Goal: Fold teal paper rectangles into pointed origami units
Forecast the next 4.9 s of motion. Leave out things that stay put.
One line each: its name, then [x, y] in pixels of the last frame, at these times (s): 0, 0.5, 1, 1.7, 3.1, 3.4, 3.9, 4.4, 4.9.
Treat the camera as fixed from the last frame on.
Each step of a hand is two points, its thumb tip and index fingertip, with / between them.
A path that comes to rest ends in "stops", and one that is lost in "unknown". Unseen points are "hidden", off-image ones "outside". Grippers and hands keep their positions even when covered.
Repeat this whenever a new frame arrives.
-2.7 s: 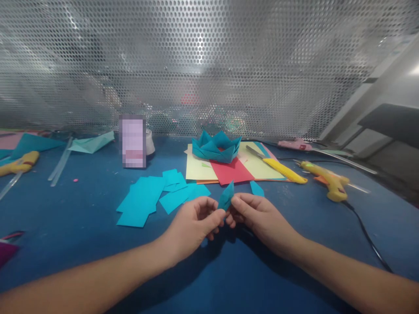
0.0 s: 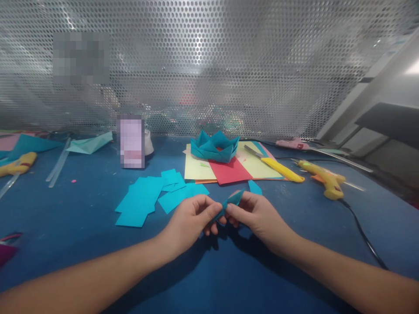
pointed teal origami unit: [229, 204] [230, 205] [231, 204] [234, 208] [239, 197] [254, 180] [244, 193] stops
left hand: [229, 202]/[219, 216] [228, 205]/[220, 218] [220, 204]/[215, 217] [221, 209]/[217, 219] [220, 206]/[223, 209] [219, 205]/[219, 208] [216, 207]/[219, 210] [219, 210]/[222, 212] [218, 235]/[225, 240]
right hand: [221, 208]/[228, 212] [221, 209]/[227, 210] [221, 205]/[225, 211] [222, 205]/[228, 213] [230, 199]/[238, 200] [247, 179]/[246, 183] [248, 192]/[242, 197] [245, 192]/[240, 190] [250, 201]/[243, 190]

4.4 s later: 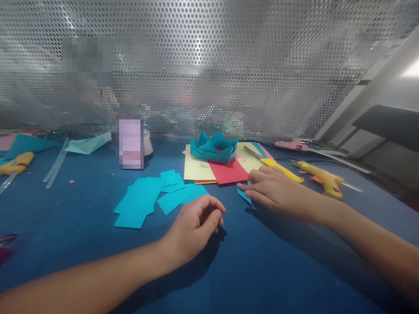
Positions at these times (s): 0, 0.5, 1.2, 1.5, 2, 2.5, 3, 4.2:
teal paper rectangle: [134, 210] [134, 210] [134, 210] [134, 210] [131, 225] [134, 211] [202, 229] [213, 234]
left hand: [220, 212]/[223, 213] [219, 237]/[226, 242] [172, 202]/[174, 204] [159, 200]/[166, 204] [150, 210]/[135, 209] [121, 208]/[129, 213] [193, 200]/[202, 203] [211, 234]/[212, 229]
right hand: [245, 193]/[240, 191] [250, 202]/[243, 191] [245, 199]/[241, 199] [255, 205]/[251, 213] [267, 217]/[262, 222] [247, 212]/[239, 204] [236, 216]/[220, 192] [223, 230]/[222, 210]

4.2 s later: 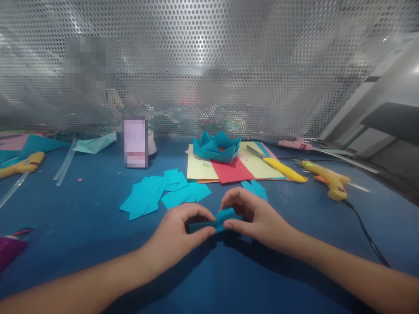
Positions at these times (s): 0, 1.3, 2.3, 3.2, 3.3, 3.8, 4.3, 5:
left hand: [214, 228]/[214, 223] [223, 227]/[213, 219] [217, 226]/[219, 222] [215, 230]/[224, 214] [215, 229]/[224, 214] [209, 227]/[221, 214] [209, 224]/[220, 225] [207, 229]/[216, 228]
right hand: [224, 224]/[224, 206] [219, 222]/[229, 225] [217, 217]/[231, 224] [221, 205]/[236, 215] [221, 203]/[236, 215] [223, 221]/[219, 225] [222, 223]/[212, 226] [219, 247]/[207, 243]

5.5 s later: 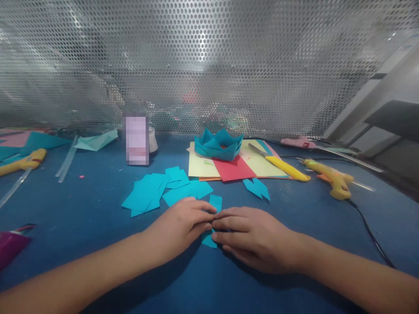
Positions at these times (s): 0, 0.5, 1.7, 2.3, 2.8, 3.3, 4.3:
left hand: [211, 225]/[219, 226] [205, 223]/[215, 219] [204, 222]/[221, 206] [210, 231]/[219, 205] [216, 246]/[218, 205] [221, 247]/[216, 205] [218, 245]/[208, 192]
right hand: [226, 246]/[212, 242] [229, 246]/[215, 242] [233, 233]/[209, 226] [227, 231]/[209, 229] [229, 232]/[210, 229] [228, 232]/[210, 228] [230, 214]/[213, 212]

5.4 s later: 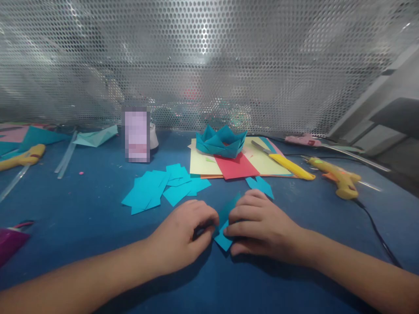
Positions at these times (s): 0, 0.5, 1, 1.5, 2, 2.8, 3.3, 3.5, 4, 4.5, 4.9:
teal paper rectangle: [228, 223] [225, 217] [224, 216] [224, 214] [229, 214] stops
left hand: [209, 228]/[216, 232] [206, 231]/[214, 230] [207, 230]/[212, 227] [208, 230]/[213, 229] [209, 232]/[213, 232] [213, 236]/[223, 241] [213, 231]/[222, 230] [214, 233]/[218, 233] [216, 231]/[213, 237] [217, 230]/[215, 234] [215, 231]/[216, 232]
right hand: [231, 254]/[225, 237] [224, 235]/[229, 241] [227, 227]/[231, 232] [225, 228]/[224, 233] [228, 242]/[223, 236] [239, 239]/[226, 235] [234, 248]/[226, 238] [234, 250]/[223, 239] [234, 254]/[222, 241] [232, 250]/[221, 237] [233, 249]/[224, 238]

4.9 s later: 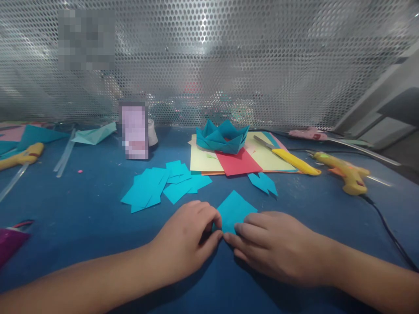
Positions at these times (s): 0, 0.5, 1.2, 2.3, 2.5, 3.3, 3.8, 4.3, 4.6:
teal paper rectangle: [233, 215] [232, 213] [233, 214] [242, 231] [241, 229] [240, 227] [241, 227] [242, 232] [240, 229]
left hand: [217, 232]/[218, 233] [212, 234]/[218, 235] [213, 243]/[222, 244] [226, 250]/[230, 227] [225, 246]/[226, 227] [226, 241]/[232, 236] [220, 246]/[229, 242] [218, 247]/[226, 243] [219, 240]/[227, 235]
right hand: [237, 253]/[227, 241] [237, 245]/[230, 240] [237, 247]/[234, 243] [239, 216]/[230, 216] [237, 214]/[232, 218] [236, 210]/[235, 216] [237, 210]/[235, 216] [232, 206]/[225, 213] [235, 211]/[222, 211]

